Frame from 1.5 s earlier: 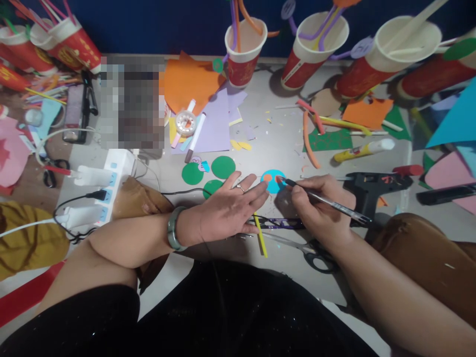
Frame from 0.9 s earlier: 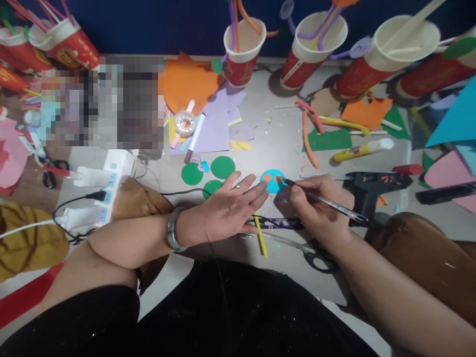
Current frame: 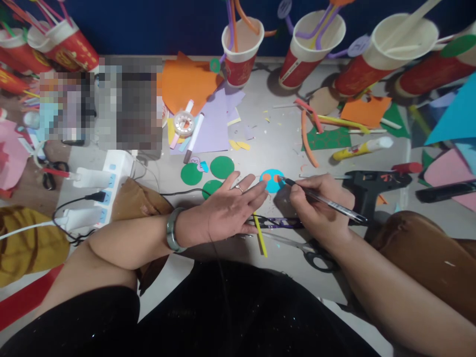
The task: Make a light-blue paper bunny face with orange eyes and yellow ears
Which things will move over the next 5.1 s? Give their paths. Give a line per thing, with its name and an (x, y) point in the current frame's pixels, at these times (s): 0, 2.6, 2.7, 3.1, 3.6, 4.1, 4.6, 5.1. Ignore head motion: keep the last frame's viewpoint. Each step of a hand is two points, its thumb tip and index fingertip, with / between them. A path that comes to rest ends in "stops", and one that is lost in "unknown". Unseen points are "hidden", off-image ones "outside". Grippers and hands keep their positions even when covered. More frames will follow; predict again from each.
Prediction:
black marker pen: (322, 199) (313, 207) stops
right hand: (292, 185)/(294, 186) (284, 192)/(284, 192) stops

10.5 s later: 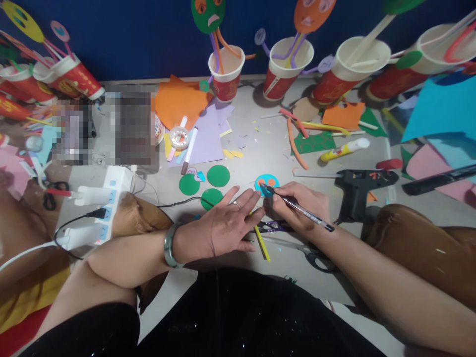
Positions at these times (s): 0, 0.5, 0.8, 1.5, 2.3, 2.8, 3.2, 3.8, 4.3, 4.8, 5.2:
black marker pen: (298, 207) (315, 206) (312, 206) (311, 205) (313, 209) (311, 207) (314, 206) (322, 204) (302, 206) (299, 204) (298, 204)
right hand: (275, 196)/(274, 197) (288, 193)/(290, 192) (285, 194)/(288, 192) (285, 192)/(288, 193) (286, 195)/(288, 195) (283, 194)/(286, 195) (286, 192)/(288, 191) (291, 190)/(292, 187) (276, 196)/(276, 193) stops

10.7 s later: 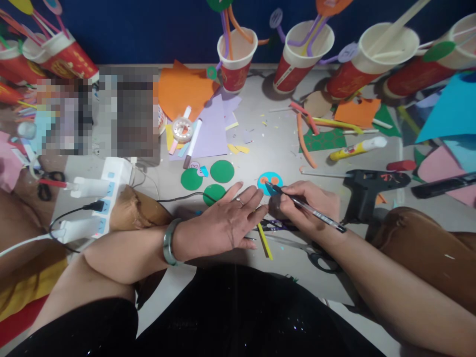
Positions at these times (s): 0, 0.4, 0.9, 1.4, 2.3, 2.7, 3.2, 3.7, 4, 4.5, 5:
black marker pen: (306, 206) (305, 206) (308, 207) (313, 208) (322, 206) stops
right hand: (280, 196)/(281, 194) (280, 197)/(280, 195) (282, 196)/(282, 192) (285, 196)/(285, 193) (293, 193)/(295, 192) stops

